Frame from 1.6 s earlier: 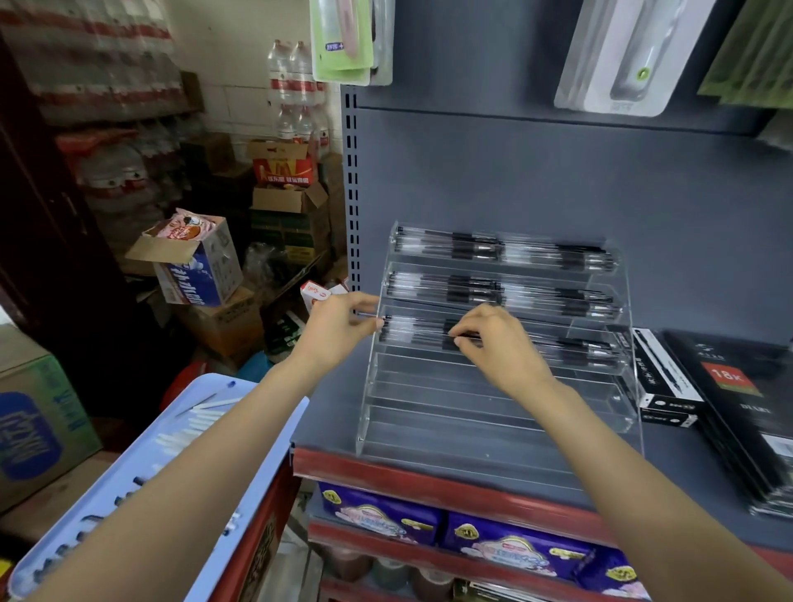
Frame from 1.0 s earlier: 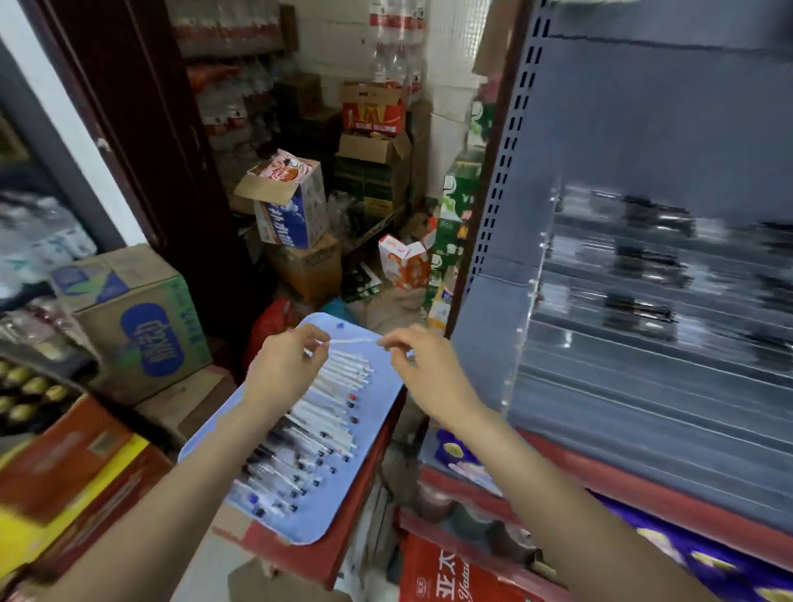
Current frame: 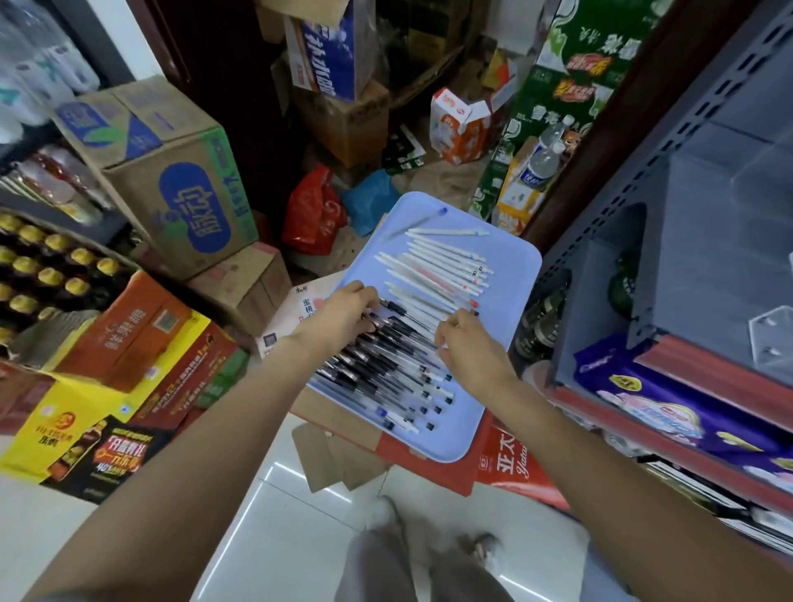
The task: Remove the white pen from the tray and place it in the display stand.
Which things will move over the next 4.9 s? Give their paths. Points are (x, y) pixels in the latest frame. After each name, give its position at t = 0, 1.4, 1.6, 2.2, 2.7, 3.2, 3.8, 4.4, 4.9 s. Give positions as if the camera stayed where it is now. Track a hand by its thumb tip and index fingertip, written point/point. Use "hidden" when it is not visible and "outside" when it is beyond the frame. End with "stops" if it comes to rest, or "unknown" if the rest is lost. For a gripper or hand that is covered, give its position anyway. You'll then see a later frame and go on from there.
clear pen with black cap: (415, 319) outside outside outside outside hidden hidden hidden hidden
clear pen with black cap: (396, 333) outside outside outside outside outside outside hidden hidden
left hand: (366, 320)/(372, 307) outside outside outside outside outside outside outside (439, 324)/(433, 323)
right hand: (447, 339)/(441, 338) outside outside outside outside outside outside outside (536, 341)/(516, 326)

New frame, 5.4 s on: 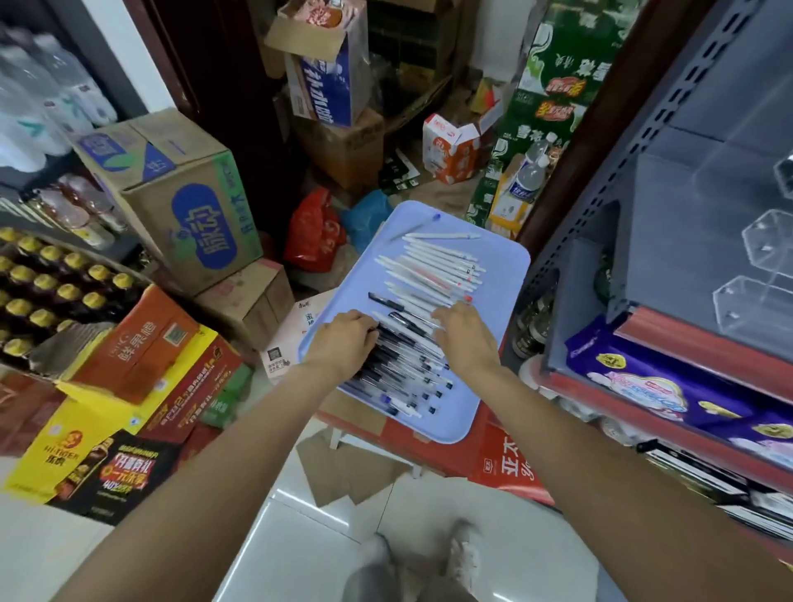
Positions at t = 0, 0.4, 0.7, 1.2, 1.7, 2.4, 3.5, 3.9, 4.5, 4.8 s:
clear pen with black cap: (401, 310) (425, 289) (438, 289) (465, 243) outside outside outside stops
clear pen with black cap: hidden (422, 333) (429, 327) (454, 249) (762, 252) outside outside outside outside outside
left hand: (374, 329)/(375, 323) (395, 316)/(394, 311) (399, 306)/(399, 310) (443, 225)/(447, 239) (787, 265)/(752, 281) outside outside outside outside/(773, 192) outside/(776, 189)
right hand: (444, 326)/(437, 311) (464, 321)/(457, 319) (475, 322)/(471, 320) (500, 295)/(489, 285) outside outside outside outside outside outside

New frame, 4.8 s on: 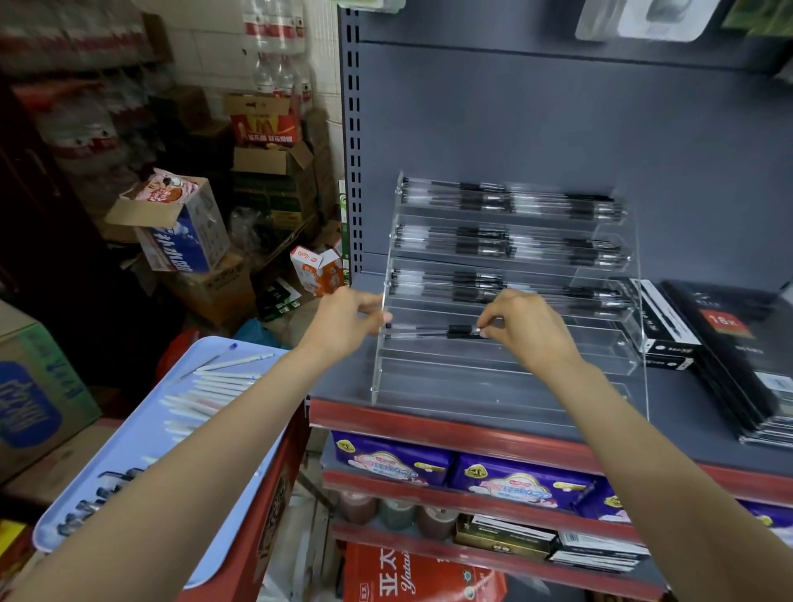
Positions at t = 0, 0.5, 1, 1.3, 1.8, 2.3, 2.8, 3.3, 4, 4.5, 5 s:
clear pen with black cap: hidden hidden hidden hidden hidden (145, 478) (149, 487) (157, 479) (275, 358) (445, 310) (455, 328)
clear pen with black cap: hidden hidden hidden hidden hidden hidden (145, 500) (142, 486) (271, 340) (426, 294) (413, 276)
left hand: (390, 311)/(379, 293) (390, 311)/(386, 299) (390, 313)/(382, 299) (358, 311)/(356, 289) (113, 474)/(125, 474) (109, 508)/(127, 484) (112, 497)/(122, 491) (115, 473)/(119, 476) (297, 322)/(291, 347) (442, 296)/(433, 312) (405, 273)/(413, 296)
right hand: (483, 325)/(478, 322) (484, 322)/(471, 318) (472, 330)/(472, 329) (419, 315)/(415, 310) (193, 464)/(195, 444) (170, 496)/(178, 483) (178, 502)/(175, 497) (180, 493)/(187, 488) (310, 318)/(307, 287) (477, 309)/(476, 302) (483, 332)/(485, 330)

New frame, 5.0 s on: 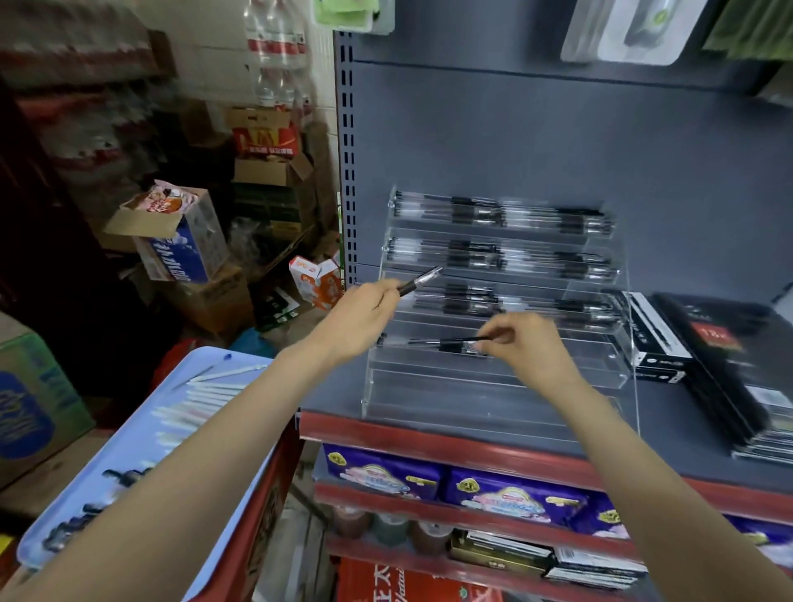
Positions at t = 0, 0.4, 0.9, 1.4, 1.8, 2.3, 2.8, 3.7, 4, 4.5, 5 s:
clear pen with black cap: (446, 341) (431, 343) (428, 345) (440, 347) hidden hidden hidden hidden hidden hidden hidden
clear pen with black cap: (403, 289) (399, 307) (411, 322) (447, 325) (428, 347) (426, 346) hidden hidden hidden hidden hidden
clear pen with black cap: hidden hidden hidden hidden hidden hidden hidden (168, 481) (162, 483) (195, 423) (434, 338)
clear pen with black cap: hidden hidden hidden hidden hidden hidden hidden (137, 490) (133, 483) (129, 422) (321, 334)
left hand: (396, 286)/(403, 309) (401, 308)/(400, 305) (409, 323)/(413, 320) (403, 313)/(400, 281) (383, 331)/(374, 283) (382, 329)/(374, 287) (224, 393)/(234, 379) (94, 481)/(121, 464) (103, 480)/(116, 471) (113, 414)/(118, 404) (341, 331)/(344, 316)
right hand: (473, 345)/(475, 343) (474, 354)/(473, 346) (476, 355)/(473, 349) (495, 328)/(488, 324) (471, 348)/(466, 347) (465, 365)/(459, 357) (269, 391)/(263, 386) (184, 488)/(180, 496) (176, 492)/(167, 490) (185, 431)/(183, 419) (434, 325)/(410, 338)

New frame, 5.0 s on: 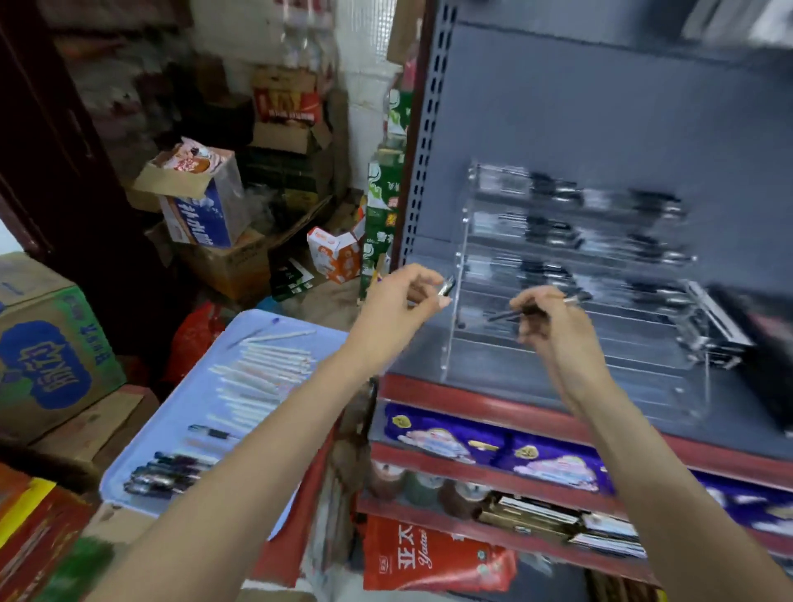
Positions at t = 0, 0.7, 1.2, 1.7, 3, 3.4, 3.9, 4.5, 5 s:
clear pen with black cap: (535, 308) (507, 311) (498, 314) (525, 315) hidden hidden hidden hidden hidden
clear pen with black cap: (421, 298) (465, 286) (463, 299) (531, 296) hidden hidden hidden hidden hidden
clear pen with black cap: (227, 438) (227, 438) (227, 438) (227, 438) (227, 438) (227, 438) (217, 436) (210, 421) (219, 390)
clear pen with black cap: hidden hidden hidden hidden hidden hidden hidden (200, 466) (221, 397)
left hand: (443, 296)/(444, 282) (476, 286)/(475, 272) (472, 297)/(476, 291) (486, 284)/(480, 253) (417, 311)/(413, 299) (211, 413)/(212, 422) (168, 451)/(181, 444) (159, 463)/(169, 457) (184, 378)/(184, 372)
right hand: (534, 296)/(515, 306) (537, 310)/(528, 304) (530, 305)/(517, 302) (568, 300)/(568, 297) (477, 309)/(463, 308) (278, 414)/(271, 397) (263, 441)/(253, 436) (250, 434)/(245, 439) (258, 401)/(257, 399)

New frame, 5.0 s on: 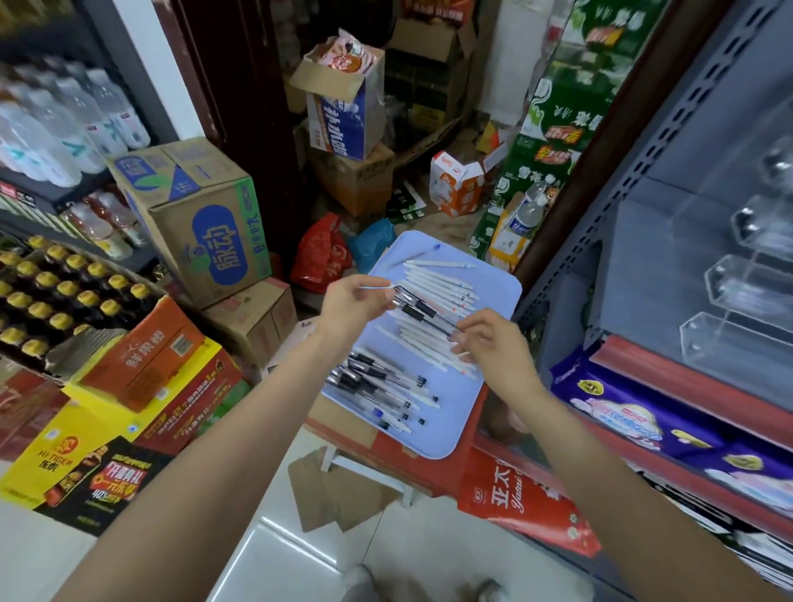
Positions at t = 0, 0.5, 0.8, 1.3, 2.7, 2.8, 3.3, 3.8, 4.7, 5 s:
clear pen with black cap: (429, 312) (615, 285) outside outside hidden hidden hidden hidden hidden hidden
clear pen with black cap: (423, 318) (594, 279) (776, 269) (782, 227) outside outside outside outside hidden hidden
left hand: (392, 292)/(391, 285) (610, 254)/(610, 276) (790, 281)/(772, 305) (792, 222)/(783, 242) outside outside outside outside (433, 320)/(433, 316) (355, 377)/(354, 347)
right hand: (459, 331)/(458, 329) (644, 286)/(652, 282) outside outside outside outside outside outside (501, 343)/(483, 330) (404, 384)/(394, 364)

